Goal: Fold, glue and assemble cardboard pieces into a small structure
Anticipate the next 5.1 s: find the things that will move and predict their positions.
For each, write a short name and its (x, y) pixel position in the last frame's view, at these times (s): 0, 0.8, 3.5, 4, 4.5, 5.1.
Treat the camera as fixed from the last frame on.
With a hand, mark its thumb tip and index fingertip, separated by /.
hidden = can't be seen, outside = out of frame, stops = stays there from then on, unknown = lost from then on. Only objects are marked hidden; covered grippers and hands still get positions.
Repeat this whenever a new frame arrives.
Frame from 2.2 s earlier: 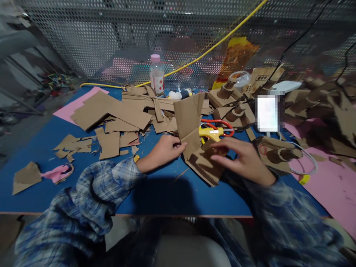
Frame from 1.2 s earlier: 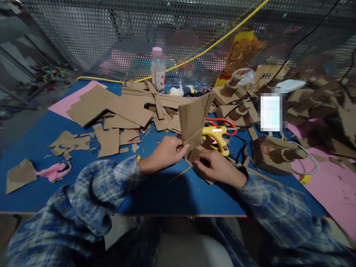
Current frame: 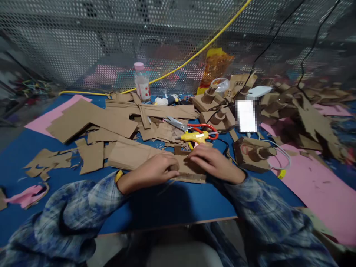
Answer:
long folded cardboard piece with side tabs: (156, 159) (150, 159) (151, 171) stops
yellow hot glue gun: (197, 138) (198, 139) (201, 156) hidden hidden (199, 161)
left hand: (180, 174)/(179, 173) (167, 169)/(165, 170) (168, 150)/(164, 151) stops
right hand: (191, 159)/(190, 161) (198, 145)/(210, 151) (195, 162)/(193, 162) unknown

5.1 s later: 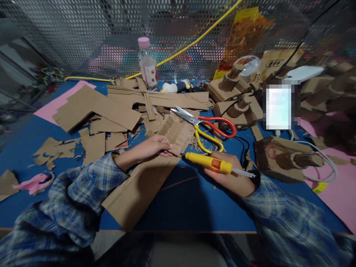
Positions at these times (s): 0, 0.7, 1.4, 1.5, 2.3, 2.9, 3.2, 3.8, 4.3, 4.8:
long folded cardboard piece with side tabs: (152, 169) (155, 169) (158, 168) (158, 168) (142, 180) (143, 197) (144, 199) (149, 187) (140, 181) (141, 177)
yellow hot glue gun: (210, 162) (214, 163) (216, 160) (217, 159) (247, 124) (245, 125) (245, 125) (210, 131) (205, 134) (205, 134)
left hand: (174, 147)/(168, 147) (182, 150)/(173, 153) (187, 150)/(179, 148) (189, 149)/(179, 146) (175, 166)/(171, 167) (160, 185)/(164, 171) (149, 214)/(152, 184) (174, 184)/(178, 170) (168, 187)/(173, 186) (177, 185)/(177, 185)
right hand: (204, 166)/(213, 170) (211, 167)/(216, 170) (216, 168)/(214, 168) (217, 168)/(212, 167) (237, 133)/(235, 129) (237, 134)/(235, 129) (237, 135)/(234, 132) (207, 141)/(203, 139) (196, 185)/(194, 178) (190, 186)/(187, 187)

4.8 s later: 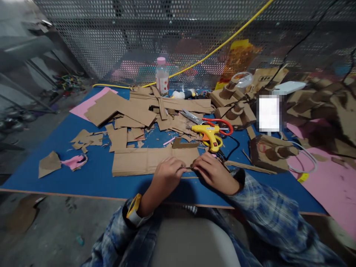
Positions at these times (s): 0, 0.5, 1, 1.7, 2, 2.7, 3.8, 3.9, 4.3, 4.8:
right hand: (195, 167)/(193, 170) (196, 166)/(193, 170) (194, 168)/(191, 169) (192, 170)/(189, 173) (188, 151)/(186, 144) (179, 147)/(181, 147) (185, 170)/(186, 171) stops

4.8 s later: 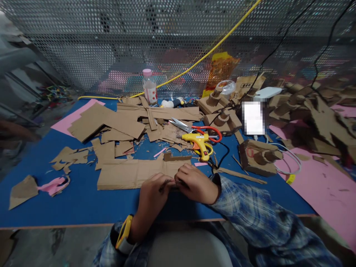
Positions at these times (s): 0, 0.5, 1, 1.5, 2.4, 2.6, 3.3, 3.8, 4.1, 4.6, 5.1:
long folded cardboard piece with side tabs: (146, 174) (139, 186) stops
left hand: (171, 181)/(173, 185) (168, 177)/(169, 179) (169, 175)/(169, 178) (168, 175)/(168, 178) (169, 176)/(169, 179) (168, 176)/(168, 179) (168, 176)/(169, 179) (169, 176)/(169, 179) (169, 176)/(169, 179) (169, 176)/(168, 178) (171, 177)/(172, 176)
right hand: (178, 183)/(177, 182) (177, 181)/(181, 184) (176, 179)/(173, 179) (176, 179)/(173, 179) (174, 182)/(174, 181) (175, 180)/(175, 181) (179, 176)/(181, 179) (177, 180)/(178, 182) (176, 177)/(178, 181) (180, 174)/(182, 179) (198, 154)/(192, 152)

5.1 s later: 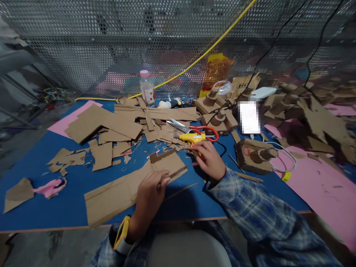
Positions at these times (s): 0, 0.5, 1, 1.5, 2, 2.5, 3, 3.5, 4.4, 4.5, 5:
long folded cardboard piece with side tabs: (138, 185) (138, 181) (140, 178) (141, 177) (141, 177) (140, 176) (139, 178) (139, 176) (141, 175) stops
left hand: (168, 177)/(170, 176) (172, 181)/(175, 181) (168, 181)/(172, 184) (169, 181)/(169, 182) (151, 178)/(155, 173) (160, 179)/(163, 174) (164, 181)/(166, 183) (160, 179)/(165, 183) (157, 182)/(164, 184) (156, 182)/(164, 183) (164, 184)/(168, 180)
right hand: (195, 154)/(189, 151) (181, 175)/(179, 176) (181, 175)/(181, 178) (180, 175)/(179, 177) (180, 176)/(179, 176) (173, 178)/(171, 177) (173, 177)/(173, 181) (172, 177)/(173, 181) (174, 177)/(174, 181) (174, 176)/(174, 182) (177, 177)/(178, 174)

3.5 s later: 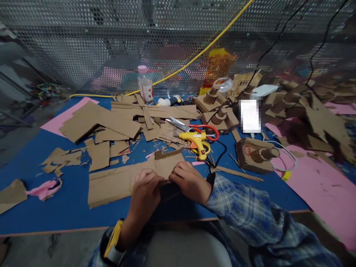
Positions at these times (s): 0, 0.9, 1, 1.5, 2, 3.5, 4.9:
long folded cardboard piece with side tabs: (138, 177) (140, 176) (140, 176) (141, 177) (145, 178) (155, 179) (149, 181)
yellow hot glue gun: (195, 137) (195, 137) (195, 137) (195, 137) (194, 138) (188, 145) (180, 161)
left hand: (159, 180)/(165, 183) (156, 182)/(164, 184) (156, 182)/(164, 183) (164, 185)/(167, 181) (148, 163)/(155, 152) (166, 151)/(167, 154) (164, 152)/(167, 156)
right hand: (172, 177)/(172, 182) (173, 177)/(173, 181) (174, 176)/(174, 182) (177, 178)/(178, 174) (192, 150)/(199, 146) (191, 153)/(189, 153) (183, 167)/(188, 165)

